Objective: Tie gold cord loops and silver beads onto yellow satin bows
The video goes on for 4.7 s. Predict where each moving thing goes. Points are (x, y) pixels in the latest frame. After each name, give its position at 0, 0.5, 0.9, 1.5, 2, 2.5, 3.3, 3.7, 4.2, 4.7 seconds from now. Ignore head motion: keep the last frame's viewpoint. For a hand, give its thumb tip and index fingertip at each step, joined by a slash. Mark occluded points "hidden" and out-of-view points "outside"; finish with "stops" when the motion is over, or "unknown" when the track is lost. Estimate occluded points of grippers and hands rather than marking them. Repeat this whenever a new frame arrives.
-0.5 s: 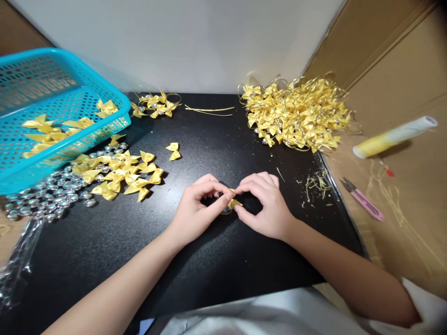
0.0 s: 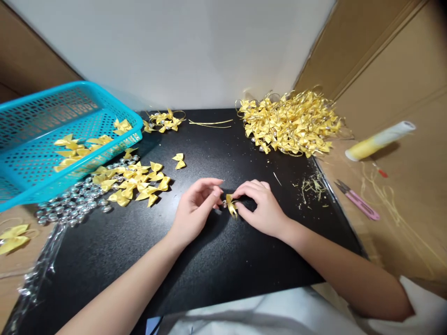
left hand: (221, 193)/(223, 186) (228, 201)/(229, 203) (225, 203)/(225, 201) (227, 205)/(228, 205) (224, 206)/(226, 208) (227, 205)/(223, 197) (227, 203)/(228, 204) (222, 201)/(224, 207) (229, 203)/(225, 200) (231, 204)/(226, 207)
right hand: (239, 202)/(234, 203) (230, 206)/(234, 207) (236, 202)/(240, 205) (236, 199)/(237, 206) (238, 200)/(239, 209) (237, 199)/(239, 208) (238, 202)/(239, 210) (241, 198)/(244, 209) (240, 200)/(240, 208) (242, 204)/(241, 209)

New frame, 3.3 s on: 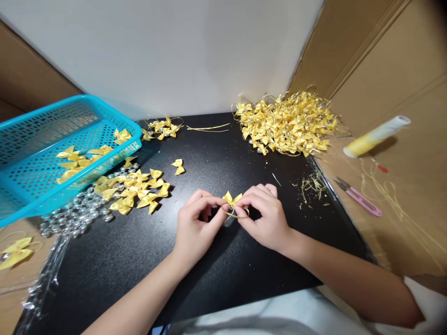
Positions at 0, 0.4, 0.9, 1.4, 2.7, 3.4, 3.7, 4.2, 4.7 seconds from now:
yellow satin bow with cord loop and bead: (232, 201) (230, 201) (230, 201) (230, 203) (228, 201) (227, 202) (230, 202) (228, 200) (223, 200)
left hand: (226, 206)/(228, 207) (221, 204)/(224, 211) (229, 206)/(225, 203) (230, 207)/(226, 211) (232, 207)/(226, 205) (228, 208)/(226, 209) (229, 207)/(227, 207) (230, 205)/(225, 207) (225, 203)/(223, 198)

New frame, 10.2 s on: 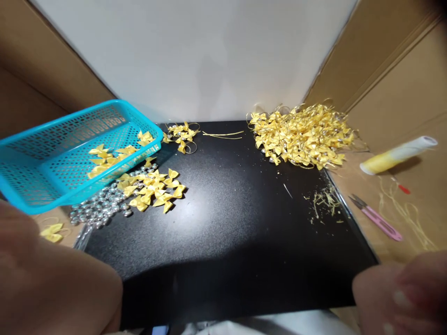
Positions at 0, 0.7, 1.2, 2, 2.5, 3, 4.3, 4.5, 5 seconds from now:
sewing needle: (288, 191) (288, 191) (288, 191) (288, 191) (282, 188) (246, 206) (246, 228) (247, 228) (242, 218)

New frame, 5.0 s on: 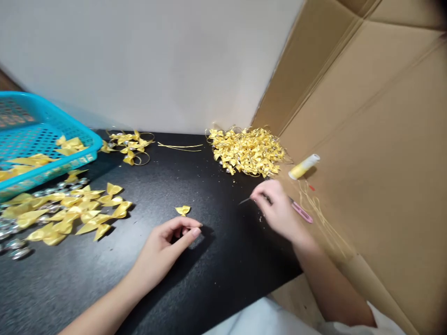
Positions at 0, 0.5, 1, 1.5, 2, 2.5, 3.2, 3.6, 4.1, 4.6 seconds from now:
sewing needle: (202, 228) (197, 224) (196, 223) (196, 223) (197, 222) (196, 222) (197, 221) (182, 218) (151, 214) (127, 206)
length of gold cord: hidden hidden hidden hidden (304, 195) (307, 191) (223, 234) (213, 233) (194, 223) (185, 210)
left hand: (200, 231)/(200, 233) (197, 226)/(194, 231) (196, 225)/(194, 230) (196, 225)/(193, 230) (197, 225)/(193, 230) (198, 225)/(193, 229) (197, 226)/(202, 215) (182, 214)/(185, 216) (138, 194)/(133, 199) (123, 185)/(118, 192)
right hand: (257, 193)/(256, 200) (296, 181)/(293, 182) (297, 181)/(293, 184) (295, 182)/(292, 186) (306, 182)/(304, 182) (308, 187)/(306, 192) (193, 224)/(197, 232) (181, 226)/(190, 232) (209, 228)/(219, 236) (226, 204)/(235, 212)

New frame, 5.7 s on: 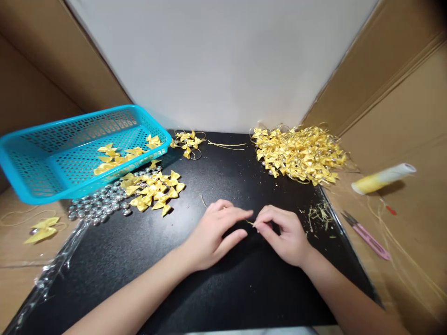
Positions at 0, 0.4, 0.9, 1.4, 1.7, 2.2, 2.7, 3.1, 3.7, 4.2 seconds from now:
length of gold cord: (251, 223) (239, 219) (241, 223) (242, 232) (239, 223) (241, 220) (238, 221) (237, 225) stops
left hand: (242, 232)/(253, 220) (235, 212)/(240, 218) (242, 228)/(243, 233) (240, 228)/(241, 234) (240, 229)/(241, 232) (239, 226)/(238, 232) (236, 223)/(234, 233) (233, 221)/(229, 237) (232, 217)/(228, 233) (236, 222)/(230, 239)
right hand: (257, 222)/(259, 233) (244, 222)/(245, 234) (243, 222)/(243, 224) (241, 225)/(245, 231) (242, 222)/(244, 229) (244, 220)/(247, 228) (244, 220)/(248, 228) (244, 222)/(246, 232) (240, 226)/(242, 234) (244, 229)/(246, 228)

